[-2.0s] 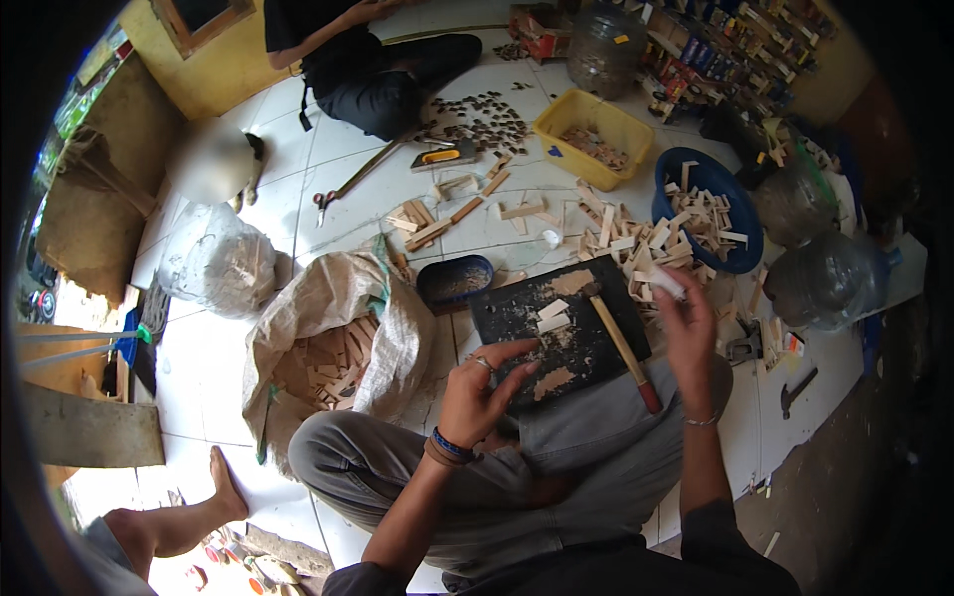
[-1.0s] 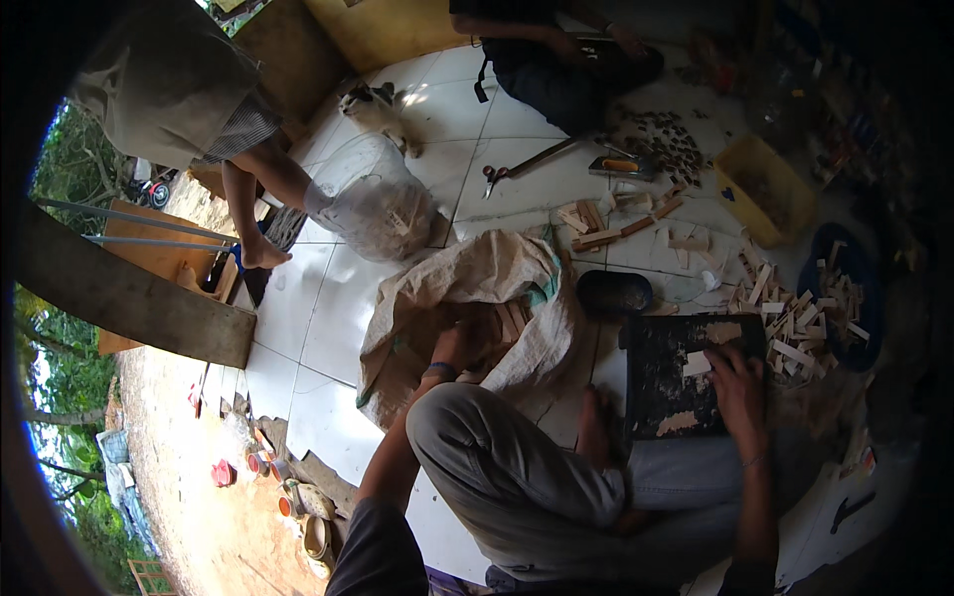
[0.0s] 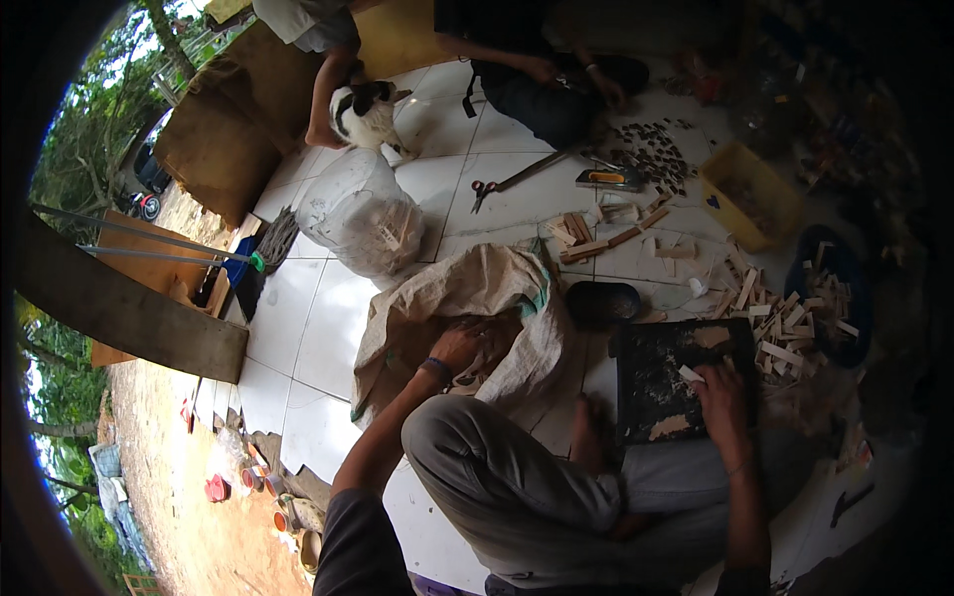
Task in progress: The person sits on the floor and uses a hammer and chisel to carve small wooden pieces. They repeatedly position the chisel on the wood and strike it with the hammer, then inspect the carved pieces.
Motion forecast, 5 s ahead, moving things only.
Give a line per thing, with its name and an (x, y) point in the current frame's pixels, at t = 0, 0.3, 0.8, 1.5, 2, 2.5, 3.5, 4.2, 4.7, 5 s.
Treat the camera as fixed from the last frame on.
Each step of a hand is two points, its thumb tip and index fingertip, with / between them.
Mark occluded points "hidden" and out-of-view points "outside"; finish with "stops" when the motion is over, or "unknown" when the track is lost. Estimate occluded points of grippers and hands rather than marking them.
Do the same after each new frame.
pale wooden strip: (692, 374) (697, 388) (699, 389) (685, 376) (668, 382) (669, 396) (662, 368) (686, 375) (667, 358) (675, 365)
pale wooden strip: (690, 377) (695, 391) (696, 391) (680, 380) (661, 385) (661, 397) (656, 369) (678, 375) (662, 358) (670, 366)
short wooden slat: hidden hidden hidden (476, 299) (555, 339) (638, 381) (624, 365) (626, 366) (627, 367) (635, 373)
left hand: (479, 349)/(488, 341) (482, 348)/(488, 338) (489, 353)/(502, 345) (486, 307)/(495, 290) (649, 367)/(649, 373) (643, 380)/(653, 399) (643, 364)/(645, 362) (645, 368)/(654, 374) (653, 373)/(652, 361) (657, 383)/(661, 359)
right hand: (696, 385)/(700, 373) (699, 400)/(701, 386) (703, 403)/(702, 387) (684, 385)/(685, 375) (668, 380)/(659, 364) (670, 389)/(667, 365) (653, 391)/(663, 346) (658, 399)/(699, 321) (655, 398)/(696, 323) (658, 395)/(670, 353)

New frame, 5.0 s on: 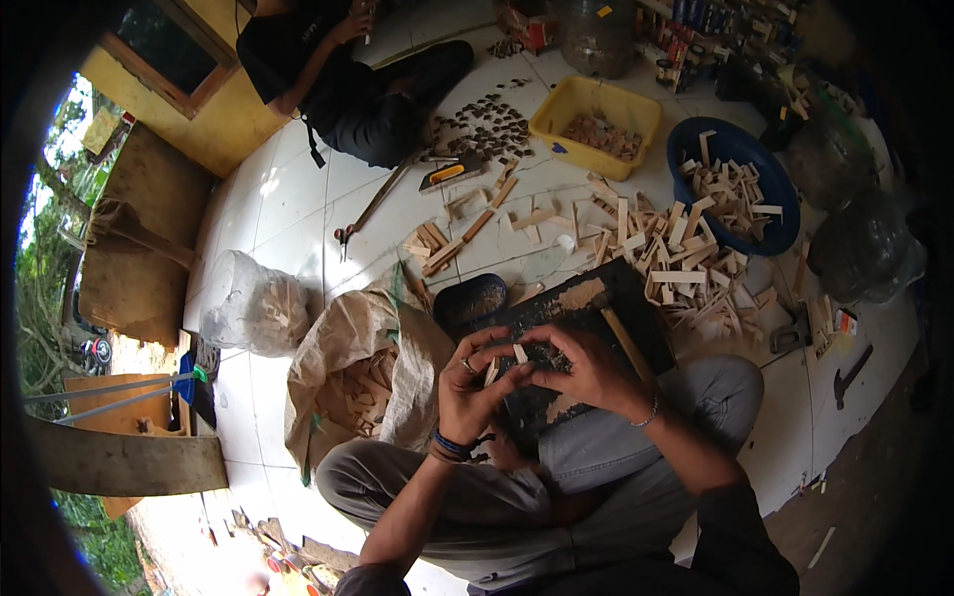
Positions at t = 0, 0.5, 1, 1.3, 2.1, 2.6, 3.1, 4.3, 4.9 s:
pale wooden strip: (520, 353) (529, 359) (542, 360) (554, 361) (591, 351) (575, 372) (581, 373) (558, 317) (560, 303)
pale wooden strip: (519, 355) (530, 360) (551, 363) (569, 363) (605, 348) (589, 368) (595, 368) (555, 321) (549, 320)
short wooden slat: (492, 371) (501, 374) (515, 377) (530, 377) hidden hidden hidden (510, 321) (525, 326)
left hand: (522, 372)/(515, 348) (530, 376)/(525, 352) (549, 380)/(537, 357) (555, 382)/(546, 355) (348, 392)/(351, 378) (394, 394)/(386, 385) (364, 386)/(358, 377) (524, 326)/(509, 312) (512, 341)/(507, 322)
right hand: (529, 382)/(525, 337) (540, 373)/(538, 348) (561, 381)/(556, 361) (572, 382)/(572, 361) (600, 370)/(599, 347) (583, 392)/(587, 370) (587, 394)/(594, 371) (566, 326)/(569, 307) (557, 328)/(558, 317)

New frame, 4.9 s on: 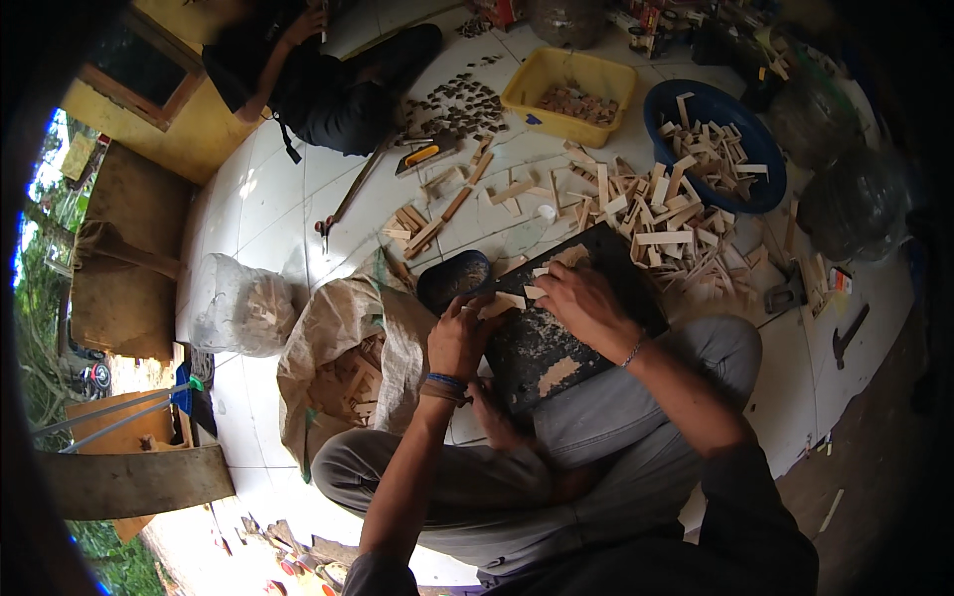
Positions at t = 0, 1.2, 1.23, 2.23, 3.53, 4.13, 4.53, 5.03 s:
pale wooden strip: (535, 292) (502, 315) (502, 315) (502, 323) (545, 294) stops
short wooden slat: (493, 308) (506, 331) (506, 331) (503, 328) (573, 322) stops
light flat wooden piece: hidden hidden hidden hidden hidden (589, 355) (585, 377) (601, 352)
brown wooden strip with dark marks: hidden hidden hidden hidden (479, 367) (529, 390) (538, 382) (550, 369)
left hand: (498, 315)/(492, 297) (498, 332)/(492, 325) (497, 331)/(492, 324) (510, 341)/(500, 323) (451, 323)/(478, 305) (519, 354)/(511, 354) (508, 345)/(510, 344) (565, 378)/(549, 345)
right hand: (543, 299)/(543, 288) (513, 313)/(516, 305) (514, 313)/(517, 306) (507, 319)/(511, 314) (583, 340)/(574, 304) (583, 385)/(586, 337) (585, 384)/(573, 360) (596, 361)/(601, 341)

